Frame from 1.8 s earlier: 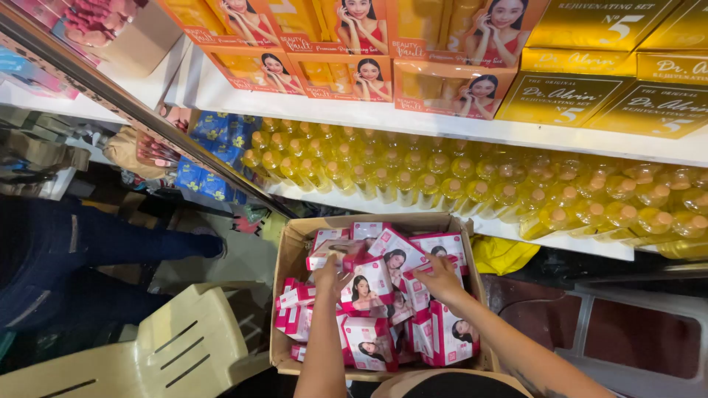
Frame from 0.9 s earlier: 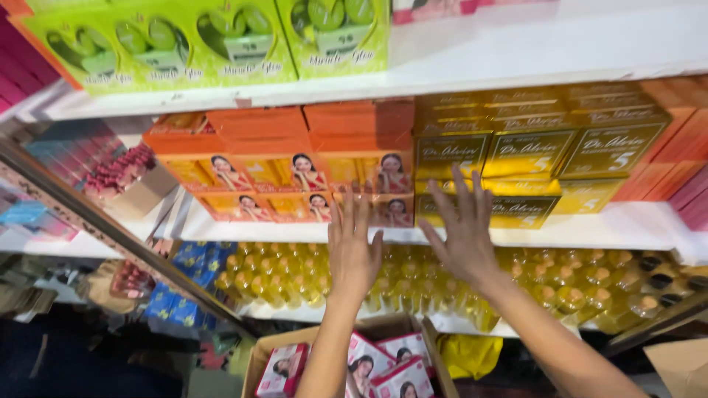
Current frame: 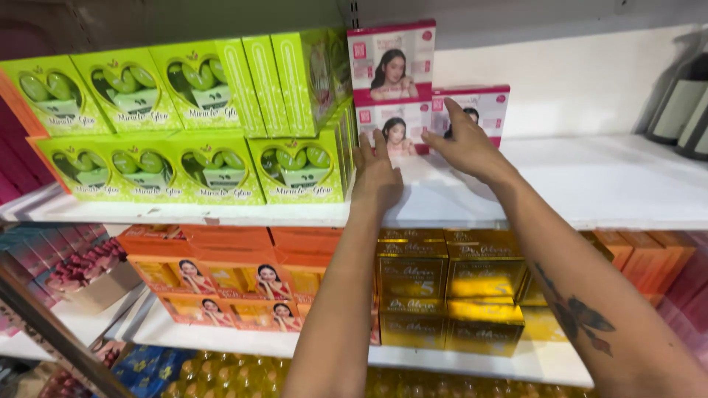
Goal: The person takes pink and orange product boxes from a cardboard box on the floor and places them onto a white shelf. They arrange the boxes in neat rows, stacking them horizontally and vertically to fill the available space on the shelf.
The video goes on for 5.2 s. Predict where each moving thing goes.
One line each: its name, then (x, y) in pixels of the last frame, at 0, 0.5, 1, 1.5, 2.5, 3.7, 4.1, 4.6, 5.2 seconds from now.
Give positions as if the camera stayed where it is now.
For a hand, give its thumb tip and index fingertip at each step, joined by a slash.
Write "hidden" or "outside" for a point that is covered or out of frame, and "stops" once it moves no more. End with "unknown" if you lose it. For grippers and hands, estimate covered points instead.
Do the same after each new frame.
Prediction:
pink and white product box: (392, 63) (389, 66) (409, 129) (409, 141) (425, 151) outside outside outside outside
pink and white product box: (395, 127) (395, 127) (395, 127) (395, 127) (409, 114) outside outside outside outside
left hand: (398, 171)/(374, 131) (397, 153)/(372, 106) (405, 149)/(364, 105) (404, 159)/(375, 107) (417, 141)/(357, 103) outside outside outside outside/(322, 389)
right hand: (421, 139)/(446, 100) (401, 77)/(445, 41) (428, 102)/(434, 87) (447, 65)/(435, 92) (449, 166)/(443, 146) outside outside outside outside/(387, 364)

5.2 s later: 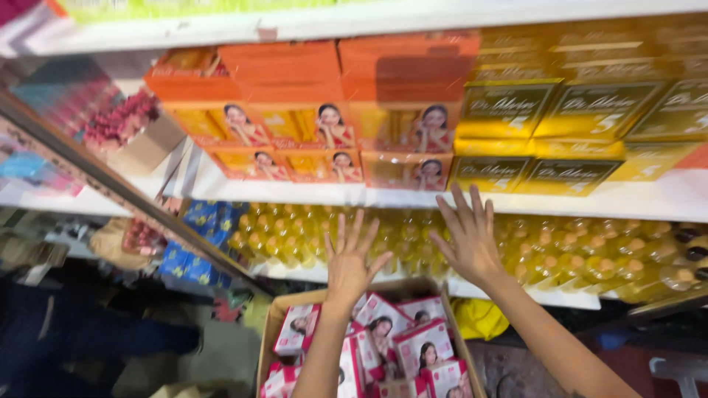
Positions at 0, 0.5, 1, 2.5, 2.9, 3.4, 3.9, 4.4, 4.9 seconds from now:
left hand: (390, 257)/(375, 222) (519, 53)/outside outside outside outside outside outside outside outside
right hand: (432, 237)/(441, 198) outside outside outside outside outside outside outside outside

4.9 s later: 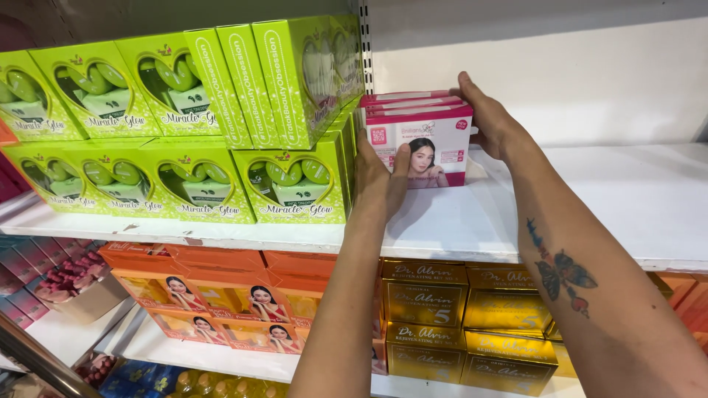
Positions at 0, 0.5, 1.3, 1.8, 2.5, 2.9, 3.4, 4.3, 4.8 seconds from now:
pink and white product box: (420, 148) (429, 163) (455, 177) (467, 209) outside outside outside outside outside
pink and white product box: (409, 96) (428, 104) (459, 117) (462, 151) outside outside outside outside outside
pink and white product box: (414, 105) (431, 112) (465, 128) (475, 176) outside outside outside hidden hidden
left hand: (406, 149)/(357, 130) (410, 149)/(363, 127) (421, 139)/(387, 125) (445, 216)/(375, 144) outside/(292, 396) outside outside outside outside
right hand: (460, 76)/(446, 96) (463, 93)/(452, 113) (541, 138)/(539, 119) (474, 246)/(522, 159) outside outside outside outside outside

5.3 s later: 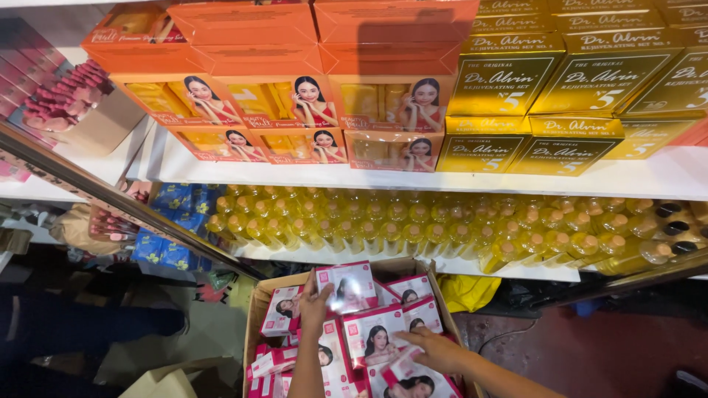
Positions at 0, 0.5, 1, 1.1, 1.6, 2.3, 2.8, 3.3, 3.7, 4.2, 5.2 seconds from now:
pink and white product box: (412, 381) (430, 374) (427, 278) (422, 276) (410, 285) (414, 305) (414, 305) (414, 305) (414, 305) hidden hidden
pink and white product box: (346, 287) (330, 292) (284, 296) (290, 288) (308, 302) (292, 333) (292, 333) (292, 333) hidden hidden hidden
orange Beauty Vault box: (396, 20) (396, 20) (396, 20) (396, 20) (396, 20) (396, 20) (396, 20) (419, 42) (456, 65) (567, 78) outside
left hand: (331, 286)/(314, 268) (317, 292)/(297, 277) (288, 308)/(257, 306) (297, 305)/(274, 294) (338, 326)/(331, 308) (355, 261)/(341, 230) (385, 171)/(376, 117) (373, 141)/(351, 109) (348, 70)/(380, 74) (418, 107)/(414, 76) outside
right hand: (416, 360)/(397, 332) (431, 355)/(418, 339) (455, 273)/(454, 263) (449, 280)/(447, 279) (432, 299)/(436, 293) (416, 238)/(422, 208) (439, 80)/(477, 4) (446, 75)/(462, 19) (488, 129)/(504, 69) (557, 165)/(599, 121) outside

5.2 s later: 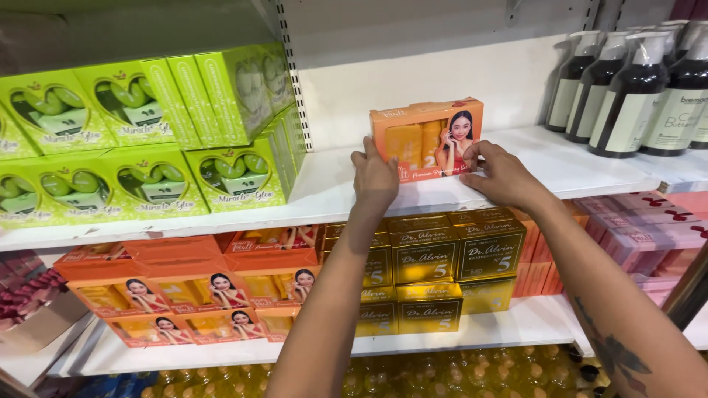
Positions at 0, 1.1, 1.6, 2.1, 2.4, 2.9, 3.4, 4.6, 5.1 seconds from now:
orange Beauty Vault box: (427, 142) (448, 133) (479, 123) (489, 124) (492, 122) (493, 124) (494, 125) (484, 119) (484, 119)
orange Beauty Vault box: (271, 240) (271, 240) (271, 240) (271, 240) (271, 240) (271, 240) (271, 240) (271, 240) (263, 254)
left hand: (395, 157)/(365, 136) (425, 158)/(407, 140) (446, 156)/(425, 140) (461, 157)/(442, 130) (464, 159)/(452, 140) (462, 163)/(451, 139) (461, 164)/(453, 141) (304, 272)/(301, 260) (248, 297)/(257, 293)
right hand: (463, 174)/(469, 157) (466, 144)/(458, 104) (503, 129)/(532, 97) (503, 147)/(524, 128) (501, 146)/(525, 118) (499, 134)/(527, 120) (504, 138)/(537, 113) (335, 281)/(330, 264) (307, 286)/(292, 251)

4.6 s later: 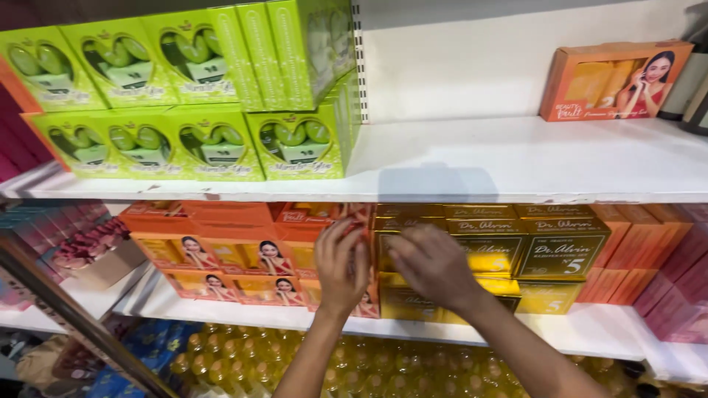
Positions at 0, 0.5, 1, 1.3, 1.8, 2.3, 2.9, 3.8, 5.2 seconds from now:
orange Beauty Vault box: (323, 213) (317, 218) (330, 241) (344, 258) (388, 251) (534, 129) (594, 97) (618, 97) (625, 96)
left hand: (361, 243)/(359, 228) (294, 262)/(302, 258) (287, 240)/(313, 237) (312, 272)/(320, 259) (339, 280)/(334, 224) (483, 162)/(460, 127) (540, 130)/(518, 99) (561, 144)/(554, 104) (396, 261)/(413, 218)
right hand: (394, 255)/(392, 236) (357, 258)/(345, 219) (386, 277)/(359, 255) (408, 299)/(373, 284) (445, 289)/(426, 290) (564, 178)/(568, 144) (597, 141)/(629, 110) (584, 139)/(622, 111) (570, 189)/(573, 179)

